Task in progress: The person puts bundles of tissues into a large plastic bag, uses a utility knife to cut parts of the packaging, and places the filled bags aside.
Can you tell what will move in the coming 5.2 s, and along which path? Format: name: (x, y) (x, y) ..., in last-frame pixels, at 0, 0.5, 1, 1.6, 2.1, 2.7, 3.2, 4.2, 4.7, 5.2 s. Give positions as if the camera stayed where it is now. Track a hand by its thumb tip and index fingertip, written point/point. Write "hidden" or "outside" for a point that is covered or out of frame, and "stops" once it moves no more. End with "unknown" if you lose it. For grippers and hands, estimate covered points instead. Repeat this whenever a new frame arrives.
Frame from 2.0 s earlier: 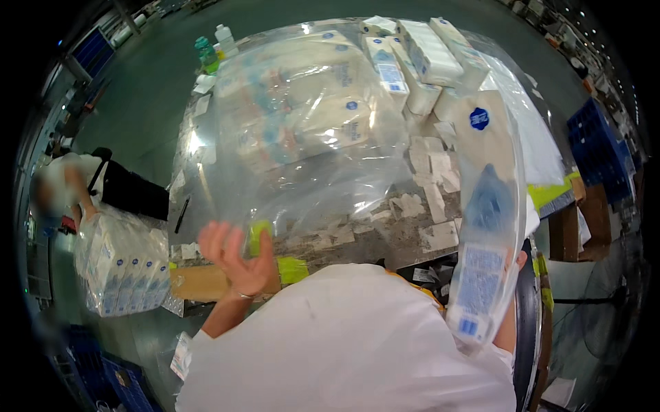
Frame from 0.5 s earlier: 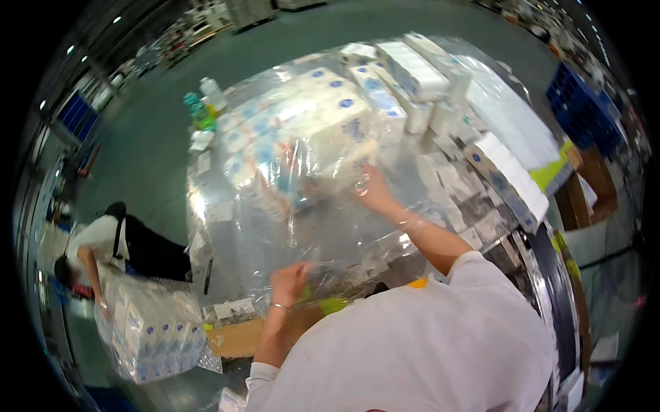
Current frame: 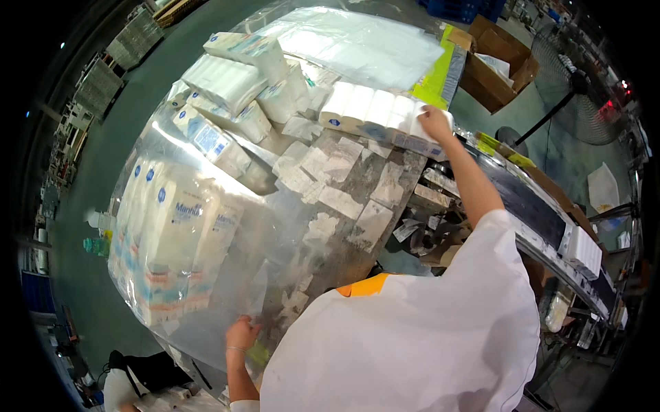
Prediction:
large clear plastic bag: (191, 247) (190, 260) (190, 260) (190, 260) (190, 260) (210, 248) (220, 242) (199, 272) (202, 254) (202, 254)
wrapped tissue bundle: (382, 118) (348, 157) (340, 183) (343, 234) (335, 276) (305, 310) (321, 264) (217, 274) (226, 260) (226, 260)
wrapped tissue bundle: (583, 250) (583, 250) (583, 250) (583, 250) (583, 250) (583, 250) (583, 250) (583, 250) (386, 113) (362, 147)
left hand: (258, 325)/(251, 319) (307, 190)/(308, 188) (325, 207)/(332, 206) (297, 232)/(311, 214) (259, 339)/(229, 327) (283, 324)/(278, 318) (250, 315)/(238, 308) (229, 368)/(229, 366) (283, 349)/(277, 339) (348, 240)/(339, 218)
right hand: (415, 120)/(419, 112) (367, 165)/(374, 164) (358, 188)/(353, 182) (387, 204)/(368, 174) (380, 230)/(358, 229) (335, 252)/(320, 257) (368, 227)/(346, 235) (223, 289)/(212, 269) (391, 146)/(391, 136) (390, 152)/(400, 143)

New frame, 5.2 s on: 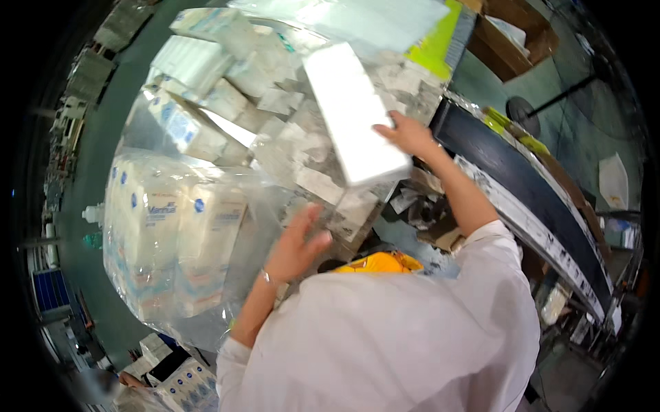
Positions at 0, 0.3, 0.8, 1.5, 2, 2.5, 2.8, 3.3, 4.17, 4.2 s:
large clear plastic bag: (186, 242) (186, 242) (186, 242) (186, 242) (163, 262) (166, 258) (165, 270) (171, 263) (188, 217) (186, 221)
wrapped tissue bundle: (356, 113) (349, 123) (343, 160) (338, 293) (259, 361) (198, 307) (171, 285) (164, 238) stops
left hand: (322, 232)/(315, 207) (301, 161)/(311, 162) (339, 215)/(342, 205) (247, 307)/(214, 303) (188, 332)/(191, 328) (189, 351)/(195, 349) (198, 354)/(202, 355) (239, 348)/(238, 354) (199, 287)/(198, 299) (201, 290)/(200, 300)
right hand: (379, 126)/(394, 113) (371, 131)/(377, 126) (377, 181)/(366, 170) (379, 216)/(362, 199) (296, 273)/(288, 251) (197, 275)/(213, 245) (178, 281)/(170, 269) (223, 268)/(214, 259) (268, 196)/(258, 192) (267, 199)/(259, 194)

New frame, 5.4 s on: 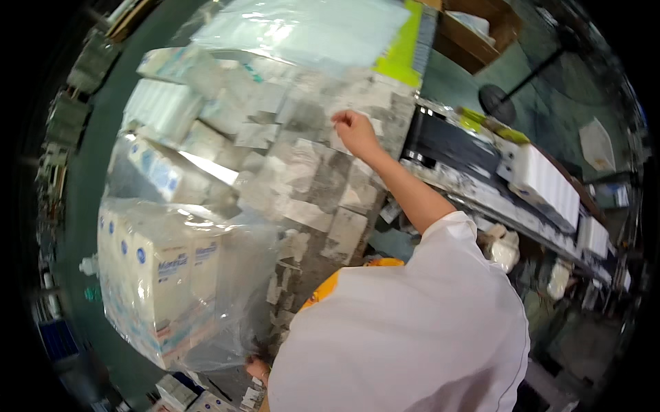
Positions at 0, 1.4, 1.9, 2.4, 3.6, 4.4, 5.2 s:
large clear plastic bag: (186, 283) (180, 282) (180, 282) (180, 282) (151, 274) (158, 352) (173, 300)
wrapped tissue bundle: (544, 185) (344, 134) (334, 154) (324, 270) (273, 358) (264, 336) (214, 304)
wrapped tissue bundle: (593, 237) (593, 237) (593, 237) (593, 237) (593, 237) (593, 237) (346, 117)
left hand: (251, 358)/(252, 360) (299, 179)/(306, 181) (309, 181)/(322, 180) (338, 277)/(327, 246) (216, 317)/(205, 310) (233, 364)/(233, 365) (248, 327)/(233, 323)
right hand: (336, 126)/(333, 123) (368, 155)/(374, 159) (350, 146)/(334, 157) (394, 171)/(384, 175) (304, 292)/(295, 287) (267, 295)/(268, 267) (366, 126)/(375, 115)

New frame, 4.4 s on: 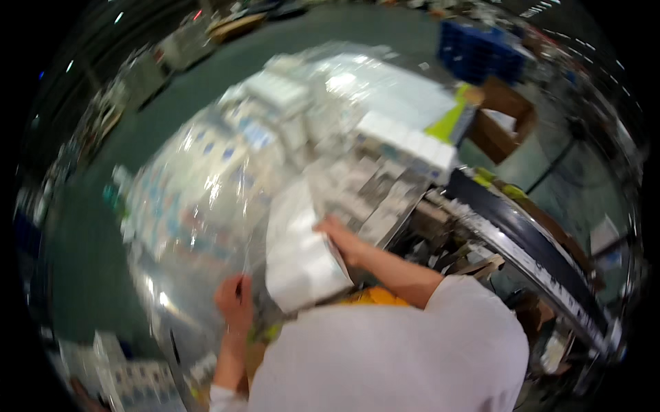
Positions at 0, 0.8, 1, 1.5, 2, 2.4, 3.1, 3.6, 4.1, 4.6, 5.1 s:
large clear plastic bag: (201, 206) (215, 217) (216, 212) (223, 221) (223, 221) (223, 221) (197, 215) (193, 224) (198, 217) (216, 214) (207, 217)
wrapped tissue bundle: (301, 247) (240, 250) (238, 249) (244, 243) stops
wrapped tissue bundle: (407, 144) (399, 145) (398, 146) (362, 176) (380, 182) (400, 190) (283, 295) (263, 264) (199, 232) (207, 227) (207, 227)
left hand: (244, 279)/(242, 282) (253, 291)/(240, 282) (255, 281)/(242, 274) (330, 217)/(326, 215) (358, 202)/(358, 207) (285, 255)/(266, 225) (194, 282)/(191, 283) (209, 277)/(208, 280) (208, 294)/(205, 298) (262, 266)/(253, 257) (251, 251)/(253, 247)
right hand: (313, 228)/(314, 223) (407, 166)/(413, 163) (432, 145)/(441, 142) (372, 190)/(374, 185) (385, 185)/(371, 197) (418, 197)/(409, 202) (318, 256)/(303, 268) (285, 224)/(293, 211) (223, 228)/(227, 190) (295, 191)/(302, 185) (334, 190)/(337, 191)

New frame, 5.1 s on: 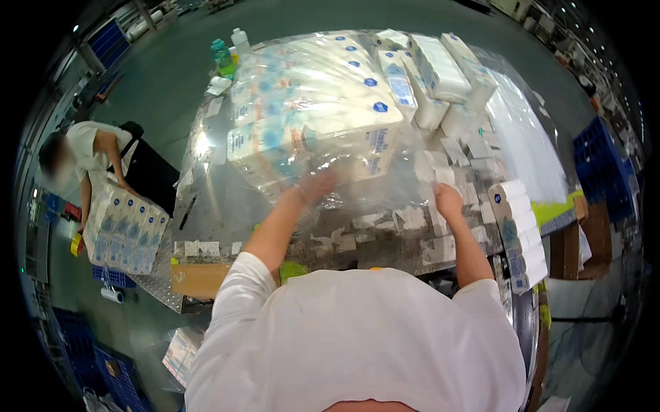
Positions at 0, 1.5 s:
left hand: (332, 181)/(335, 179) (282, 191)/(278, 184)
right hand: (438, 191)/(439, 194) (408, 173)/(407, 178)

